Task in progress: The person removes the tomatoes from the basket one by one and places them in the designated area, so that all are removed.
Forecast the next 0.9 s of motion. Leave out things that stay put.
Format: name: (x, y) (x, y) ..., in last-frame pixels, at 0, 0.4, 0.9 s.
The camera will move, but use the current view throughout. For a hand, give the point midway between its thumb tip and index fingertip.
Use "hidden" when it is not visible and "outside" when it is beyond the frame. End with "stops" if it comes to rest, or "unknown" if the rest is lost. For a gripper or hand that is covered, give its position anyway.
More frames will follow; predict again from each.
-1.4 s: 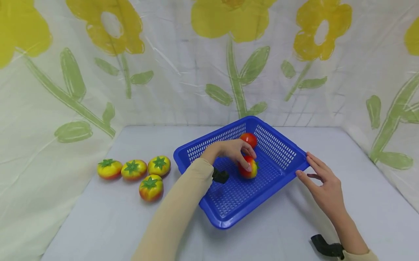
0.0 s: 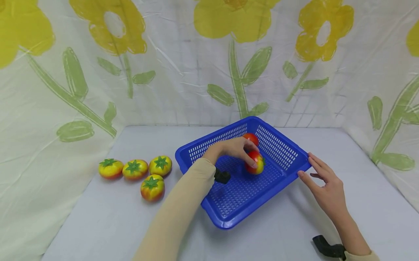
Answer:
red and yellow tomato: (254, 163) (255, 162) (259, 151)
left hand: (256, 159) (256, 158) (259, 149)

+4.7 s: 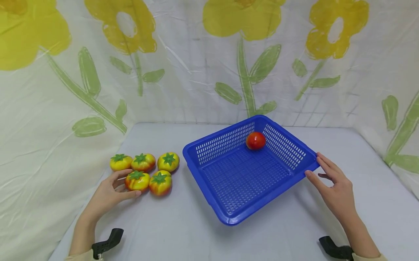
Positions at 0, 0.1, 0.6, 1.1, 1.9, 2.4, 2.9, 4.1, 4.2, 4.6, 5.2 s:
left hand: (133, 180) (133, 180) (133, 180) (133, 179) (126, 172) (128, 169) (137, 168) (221, 142) (231, 137) (257, 133) unknown

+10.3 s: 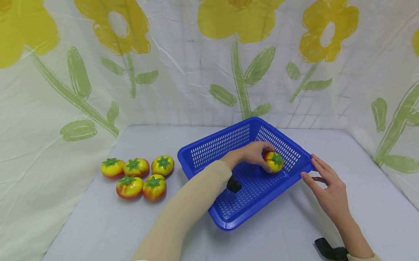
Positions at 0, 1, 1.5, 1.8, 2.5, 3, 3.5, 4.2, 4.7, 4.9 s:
red and yellow tomato: (274, 162) (274, 162) (272, 150) (270, 145) (214, 127) (161, 146) (120, 159) (102, 174) (100, 178) (100, 180)
left hand: (272, 161) (273, 161) (272, 150) (269, 144) (210, 127) (155, 144) (115, 158) (96, 172) (95, 175) (95, 177)

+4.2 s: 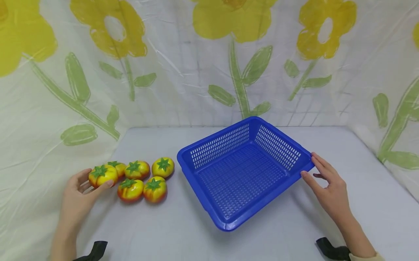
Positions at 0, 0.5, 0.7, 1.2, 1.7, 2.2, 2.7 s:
red and yellow tomato: (103, 177) (101, 181) (101, 183) (103, 188) (105, 191) stops
left hand: (97, 175) (96, 178) (96, 181) (97, 186) (100, 190) stops

